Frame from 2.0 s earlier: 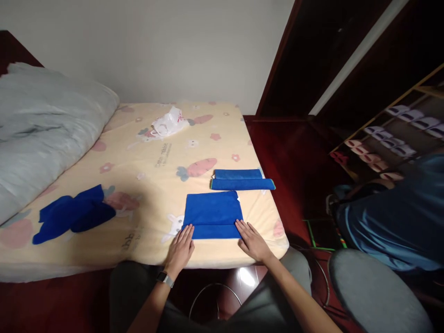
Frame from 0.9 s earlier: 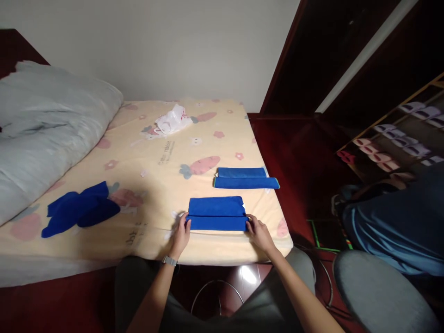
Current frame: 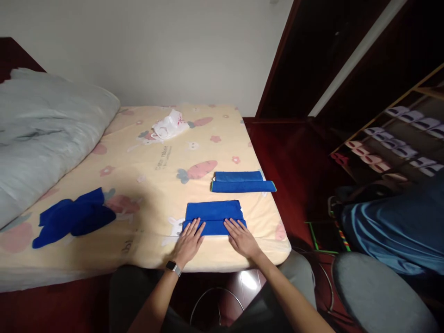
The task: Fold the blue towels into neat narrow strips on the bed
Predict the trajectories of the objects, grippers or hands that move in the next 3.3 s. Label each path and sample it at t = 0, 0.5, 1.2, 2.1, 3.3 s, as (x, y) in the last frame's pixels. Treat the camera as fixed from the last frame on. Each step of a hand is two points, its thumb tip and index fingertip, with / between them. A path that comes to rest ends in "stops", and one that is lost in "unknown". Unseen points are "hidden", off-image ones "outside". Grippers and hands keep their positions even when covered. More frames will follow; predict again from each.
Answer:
royal blue towel: (214, 217) (214, 216) (213, 209) (216, 207) (238, 206)
left hand: (203, 237)/(206, 223) (185, 228)/(189, 220) (198, 220)/(202, 209) (188, 205)/(190, 200) (212, 210)/(211, 203)
right hand: (230, 237)/(223, 223) (244, 228)/(239, 218) (238, 217)/(234, 208) (244, 200)/(241, 198) (271, 207)/(265, 203)

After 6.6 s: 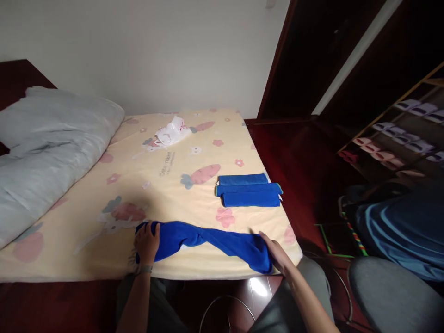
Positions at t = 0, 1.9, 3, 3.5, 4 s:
royal blue towel with white tag: (205, 240) hidden (215, 238) (217, 245) (220, 244)

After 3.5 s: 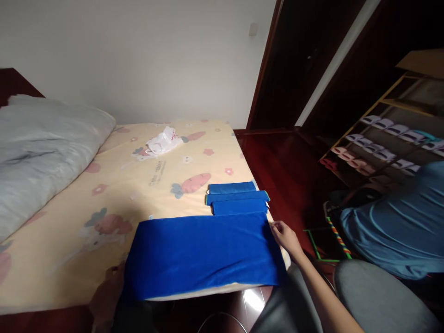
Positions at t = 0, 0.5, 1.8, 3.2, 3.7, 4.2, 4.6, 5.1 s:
royal blue towel with white tag: (204, 255) (204, 255) (204, 254) (166, 265) (142, 282) (187, 312) (185, 257) (184, 250)
left hand: (122, 270)/(119, 268) (153, 267)/(156, 263) (290, 292)/(286, 290) (118, 296)/(116, 299) unknown
right hand: (272, 226)/(271, 227) (263, 215)/(262, 216) (266, 208)/(259, 208) (140, 228)/(134, 228) (188, 232)/(190, 229) (245, 264)/(250, 254) (207, 210)/(206, 210) (210, 221)/(208, 217)

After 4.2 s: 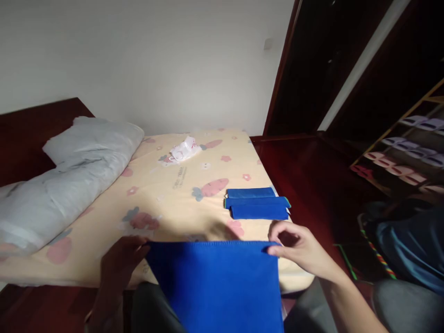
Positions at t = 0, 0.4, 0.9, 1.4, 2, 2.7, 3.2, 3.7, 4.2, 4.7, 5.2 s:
royal blue towel with white tag: (219, 282) (207, 253) (206, 246) (205, 247) (206, 246) (206, 241) stops
right hand: (267, 250)/(271, 244) (227, 211)/(226, 211) (230, 221)/(228, 217) (238, 275)/(237, 277) (239, 280)/(235, 277) (236, 270)/(235, 267) (238, 259)/(238, 260) (238, 259)/(239, 257) (204, 279)/(204, 259) (226, 275)/(227, 255) (237, 269)/(228, 255)

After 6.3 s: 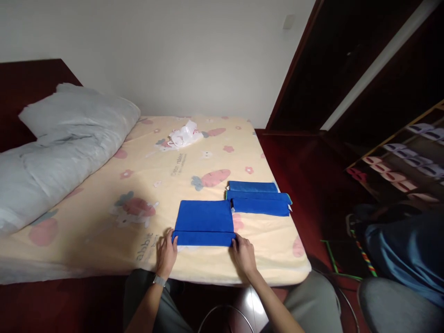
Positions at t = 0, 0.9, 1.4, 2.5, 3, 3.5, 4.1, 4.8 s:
royal blue towel with white tag: (204, 223) (205, 223) (205, 219) (204, 214) (205, 213) (209, 236) (210, 234) (213, 233)
left hand: (177, 239)/(175, 228) (179, 246)/(184, 231) (175, 234)/(177, 229) (203, 234)/(208, 221) (180, 224)/(187, 215) (179, 234)/(180, 228) (189, 243)/(195, 230) (186, 232)/(187, 231)
right hand: (236, 238)/(234, 235) (232, 246)/(225, 231) (233, 236)/(229, 231) (211, 232)/(208, 219) (229, 228)/(223, 215) (240, 239)/(237, 232) (236, 247)/(229, 235) (244, 230)/(241, 226)

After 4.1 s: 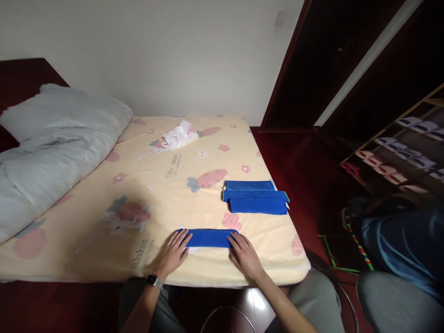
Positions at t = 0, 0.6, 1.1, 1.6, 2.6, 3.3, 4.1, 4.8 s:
royal blue towel: (258, 206) (258, 206) (258, 206) (258, 206) (258, 206) (258, 206) (248, 206) (246, 202)
royal blue towel with white tag: (207, 238) (211, 236) (224, 245) (235, 242) (256, 195) (251, 195) (246, 197) (244, 193)
blue towel with green trim: (255, 195) (255, 195) (255, 195) (255, 195) (255, 195) (255, 195) (280, 194) (280, 195)
left hand: (186, 248)/(192, 234) (182, 236)/(184, 235) (193, 241)/(189, 248) (204, 239)/(201, 240) (234, 193)/(233, 192) (198, 237)/(196, 224) stops
right hand: (234, 250)/(227, 238) (242, 232)/(239, 227) (256, 239)/(261, 249) (270, 241)/(267, 238) unknown

